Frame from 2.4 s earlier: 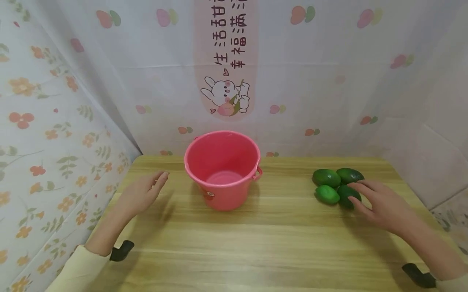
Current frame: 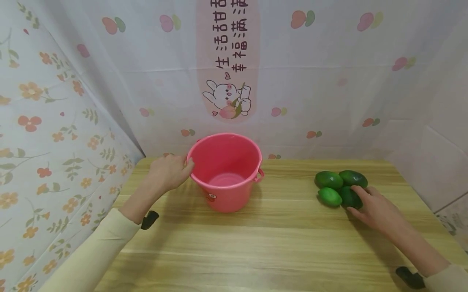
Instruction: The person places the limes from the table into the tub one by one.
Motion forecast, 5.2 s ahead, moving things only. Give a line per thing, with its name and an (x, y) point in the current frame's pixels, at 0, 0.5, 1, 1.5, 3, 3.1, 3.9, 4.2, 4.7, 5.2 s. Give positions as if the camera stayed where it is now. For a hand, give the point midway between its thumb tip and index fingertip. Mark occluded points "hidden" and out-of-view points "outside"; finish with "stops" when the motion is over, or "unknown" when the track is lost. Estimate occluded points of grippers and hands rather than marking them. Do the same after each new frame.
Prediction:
dark green lime: (351, 197) (351, 197) (351, 198) (357, 197) (348, 186) (347, 185) (339, 179) (336, 175) (329, 170) (322, 167)
right hand: (354, 201) (355, 200) (356, 200) (361, 199) (354, 189) (353, 188) (347, 183) (343, 180) (337, 175) (330, 171)

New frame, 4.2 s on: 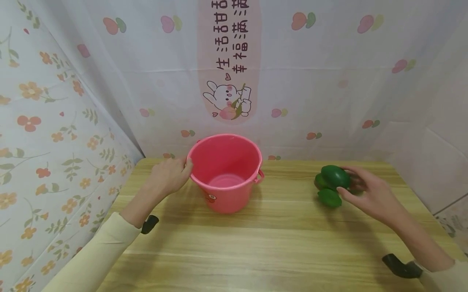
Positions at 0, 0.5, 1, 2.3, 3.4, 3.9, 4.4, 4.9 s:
dark green lime: (336, 177) (329, 172) (322, 168) (300, 162) (281, 155) (274, 154) (263, 150) (249, 150)
right hand: (343, 182) (337, 176) (330, 172) (307, 165) (288, 160) (280, 158) (269, 154) (252, 153)

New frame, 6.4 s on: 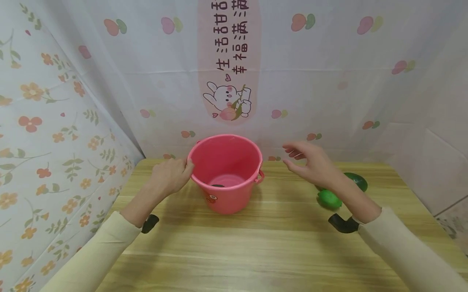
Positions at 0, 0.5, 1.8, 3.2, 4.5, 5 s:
right hand: (286, 156) (304, 165) (328, 187) (329, 200) (328, 197) (330, 192)

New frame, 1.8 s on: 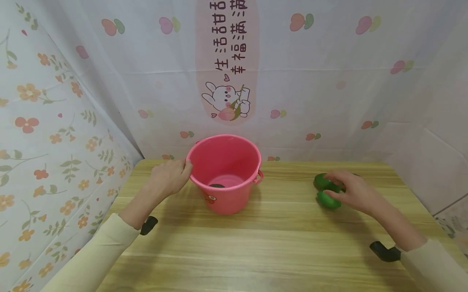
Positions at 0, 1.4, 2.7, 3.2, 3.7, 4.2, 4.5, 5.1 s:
small bright green lime: (328, 200) (328, 198) (328, 196) (329, 191) (329, 187) (323, 183) (321, 181) (315, 178)
right hand: (327, 187) (328, 200) (327, 197) (329, 192) (328, 187) (325, 184) (323, 182) (318, 179)

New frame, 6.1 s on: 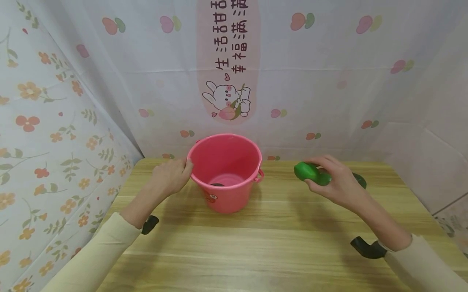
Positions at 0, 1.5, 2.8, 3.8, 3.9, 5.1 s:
small bright green lime: (306, 172) (291, 163) (277, 159) (257, 157) (255, 157) (233, 181)
right hand: (309, 174) (294, 166) (278, 161) (257, 160) (256, 160) (247, 157)

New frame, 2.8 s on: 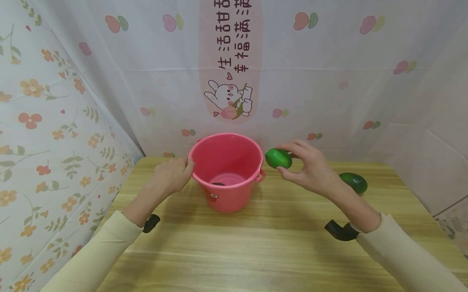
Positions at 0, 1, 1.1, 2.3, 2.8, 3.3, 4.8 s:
small bright green lime: (279, 159) (259, 157) (257, 157) (234, 180) stops
right hand: (280, 161) (259, 160) (257, 159) (248, 156) (269, 161) (295, 168) (331, 178)

